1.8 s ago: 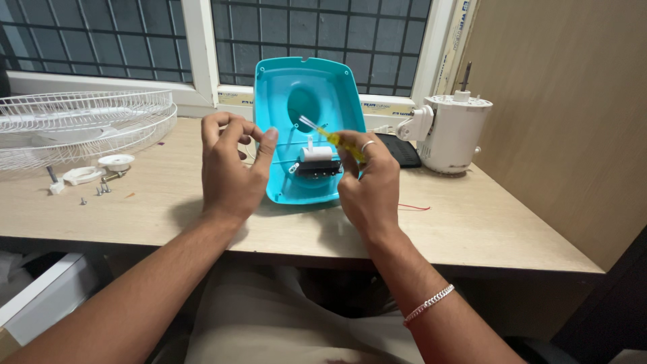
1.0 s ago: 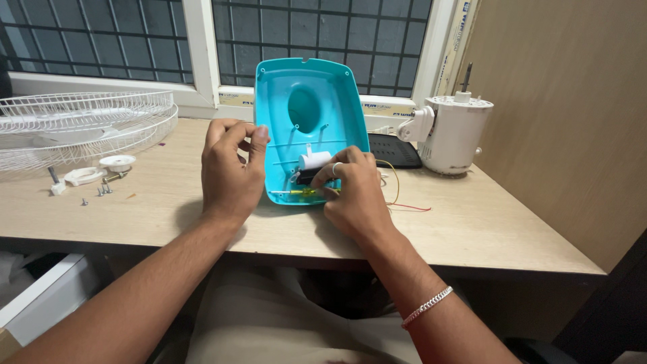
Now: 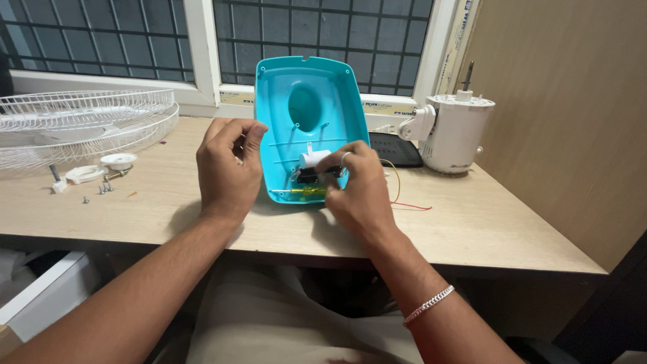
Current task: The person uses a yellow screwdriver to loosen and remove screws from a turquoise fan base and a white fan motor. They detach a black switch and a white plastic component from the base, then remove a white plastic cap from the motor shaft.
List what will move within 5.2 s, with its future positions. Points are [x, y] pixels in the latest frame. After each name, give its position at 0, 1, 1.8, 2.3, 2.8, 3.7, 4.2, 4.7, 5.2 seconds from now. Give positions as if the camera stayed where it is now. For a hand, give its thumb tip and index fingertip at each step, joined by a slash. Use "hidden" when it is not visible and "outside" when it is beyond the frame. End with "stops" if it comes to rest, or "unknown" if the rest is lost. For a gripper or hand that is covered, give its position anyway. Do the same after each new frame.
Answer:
white cylindrical capacitor with wires: [314, 159] [314, 159] [314, 159] [314, 159] [314, 159] [314, 159] [314, 159] [314, 159] [336, 154]
left hand: [267, 126]/[263, 131] [280, 139]/[267, 141] [263, 131]/[261, 140] [203, 163]/[200, 152] [69, 199]/[49, 183] [146, 158]/[123, 136] [317, 154]/[309, 139] [324, 192]/[318, 150] [328, 181]/[339, 157]
right hand: [327, 180]/[319, 169] [334, 190]/[318, 181] [306, 202]/[297, 194] [246, 211]/[239, 203] [186, 217]/[177, 209] [210, 225]/[213, 212] [347, 177]/[336, 181] [343, 188]/[351, 149] [332, 181]/[339, 138]

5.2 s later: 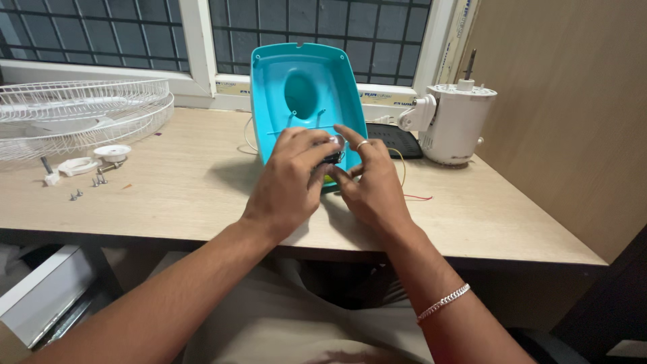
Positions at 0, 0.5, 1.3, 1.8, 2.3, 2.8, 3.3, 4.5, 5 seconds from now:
white cylindrical capacitor with wires: [335, 143] [416, 135] [417, 162] stops
black switch block: [332, 158] [332, 158] [327, 159] [319, 159] [319, 157] [321, 159] [320, 160] [321, 160] [322, 146]
left hand: [327, 171]/[338, 146] [330, 176]/[332, 139] [327, 188]/[318, 133] [286, 159]/[250, 117] [285, 164]/[274, 145] [287, 159]/[277, 140] [288, 160]/[277, 138] [284, 161]/[275, 141] [282, 159]/[271, 137]
right hand: [330, 171]/[337, 127] [408, 152]/[421, 140] [335, 163]/[329, 142] [334, 160]/[327, 149] [341, 153]/[332, 147] [327, 173]/[320, 152] [330, 164]/[322, 153] [335, 175]/[314, 153] [336, 156]/[319, 136]

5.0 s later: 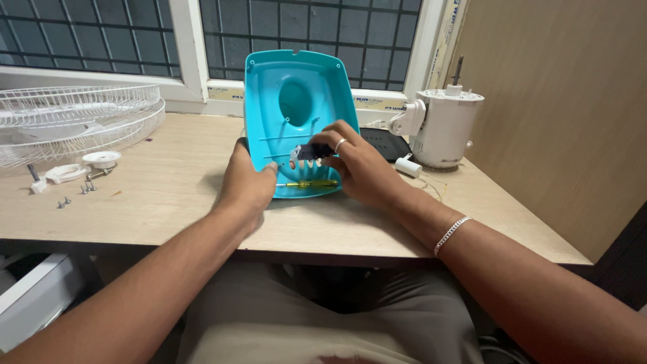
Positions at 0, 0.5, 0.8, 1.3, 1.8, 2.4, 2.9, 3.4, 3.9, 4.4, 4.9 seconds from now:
turquoise fan base: [300, 123] [301, 124] [299, 125] [300, 126] [301, 125] [336, 114] [356, 110] [338, 95] [337, 107] [299, 130] [304, 129]
yellow screwdriver: [307, 184] [307, 184] [307, 184] [307, 184] [293, 187] [337, 157] [333, 148] [375, 107] [406, 110] [324, 171] [345, 160]
black switch block: [313, 152] [400, 118] [440, 166] [442, 173] [444, 181] stops
left hand: [274, 164]/[263, 142] [274, 165]/[263, 145] [272, 171]/[265, 148] [275, 176]/[269, 150] [274, 175]/[270, 151] [321, 184]/[297, 130] [329, 200]/[314, 117] [337, 197]/[329, 114] [305, 155]/[269, 120] [293, 171]/[289, 142] [293, 163]/[289, 134]
right hand: [328, 161]/[311, 141] [399, 135]/[408, 117] [438, 179]/[446, 160] [424, 164]/[429, 152] [318, 187]/[296, 181] [310, 136]/[318, 128] [287, 152]/[315, 115] [360, 125]/[353, 103] [404, 115]/[374, 109] [363, 129]/[330, 131] [340, 133]/[335, 144]

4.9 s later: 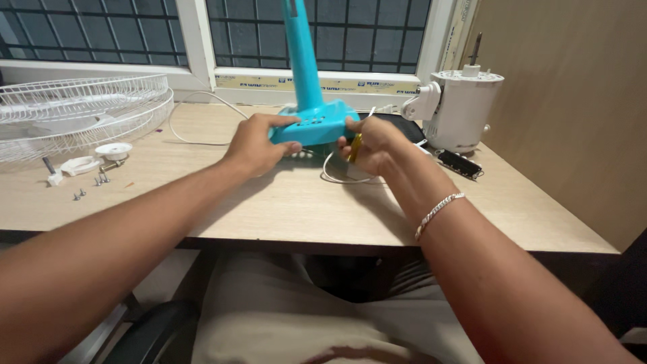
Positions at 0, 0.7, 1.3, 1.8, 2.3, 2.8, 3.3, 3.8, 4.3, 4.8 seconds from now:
turquoise fan base: [312, 113] [367, 106] [392, 110] [391, 127] stops
yellow screwdriver: [356, 146] [383, 145] [377, 154] [328, 148] [316, 111] [407, 141] [375, 145] [369, 146] [365, 150] [515, 85]
white cylindrical capacitor with wires: [425, 150] [425, 150] [425, 150] [425, 150] [425, 150] [388, 148] [361, 147] [328, 141] [310, 118] hidden
white power cord: [202, 119] [202, 119] [202, 119] [261, 142] [293, 152] [262, 82] [308, 137] [288, 150] [295, 125] [320, 130]
left hand: [302, 150]/[298, 120] [344, 138]/[344, 113] [336, 127]/[347, 116] [266, 144]/[246, 146] [298, 147]/[308, 128] [254, 66]/[248, 54] [322, 143]/[315, 120] [295, 152]/[318, 120] [280, 131]/[303, 118] [324, 141]/[326, 122]
right hand: [350, 118]/[346, 129] [379, 126]/[381, 124] [369, 131]/[370, 131] [320, 163]/[334, 162] [296, 109]/[300, 134] [395, 156]/[413, 156] [371, 158]/[360, 133] [372, 161]/[361, 135] [357, 165]/[351, 149] [452, 94]/[520, 82]

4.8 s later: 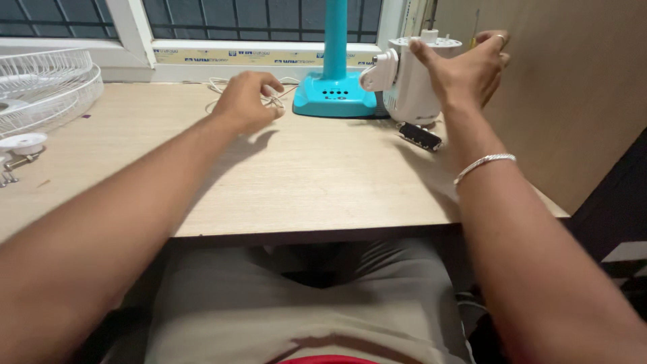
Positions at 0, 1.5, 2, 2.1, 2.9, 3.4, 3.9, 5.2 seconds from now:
white fan motor: [419, 81] [399, 23] [276, 51] [275, 59] [271, 81] [268, 88] [267, 92] [242, 109]
white plastic motor neck cap: [379, 73] [351, 46] [186, 163] [193, 197] [193, 197] [279, 291] [281, 292] [188, 79]
left hand: [279, 113]/[279, 92] [260, 82]/[263, 94] [224, 39]/[289, 64] [227, 39]/[284, 63] [214, 50]/[231, 82] [285, 303]/[310, 291] [260, 340]/[306, 284] [177, 64]/[184, 50]
right hand: [411, 53]/[479, 36] [360, 61]/[403, 23] [263, 108]/[309, 37] [259, 110]/[304, 40] [265, 130]/[298, 58] [269, 135]/[298, 56] [270, 139]/[294, 56] [312, 118]/[283, 80]

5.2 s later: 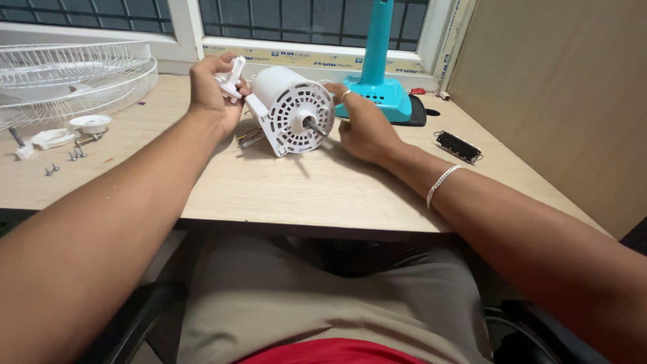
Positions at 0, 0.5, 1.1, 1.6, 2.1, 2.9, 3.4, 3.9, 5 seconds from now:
yellow screwdriver: hidden hidden hidden hidden hidden [380, 132] [389, 132] [393, 140] [399, 137]
white fan motor: [290, 109] [296, 105] [296, 105] [296, 105] [296, 105] [296, 105] [289, 100] [267, 96] [283, 98]
white plastic motor neck cap: [233, 79] [236, 81] [238, 67] [240, 51] [309, 45] [368, 71] [360, 77] [349, 97] [352, 88]
left hand: [227, 63]/[234, 51] [229, 55]/[225, 70] [243, 78]/[240, 84] [265, 37]/[235, 42] [327, 74]/[290, 27] [324, 73]/[304, 47] [309, 88]/[281, 68] [292, 78]/[256, 66] [287, 76]/[249, 69]
right hand: [348, 123]/[325, 85] [333, 100]/[332, 98] [345, 95]/[342, 105] [358, 94]/[353, 108] [358, 71]/[342, 90] [373, 88]/[373, 83] [377, 71]/[378, 82] [364, 85]/[362, 91] [368, 83]/[370, 79]

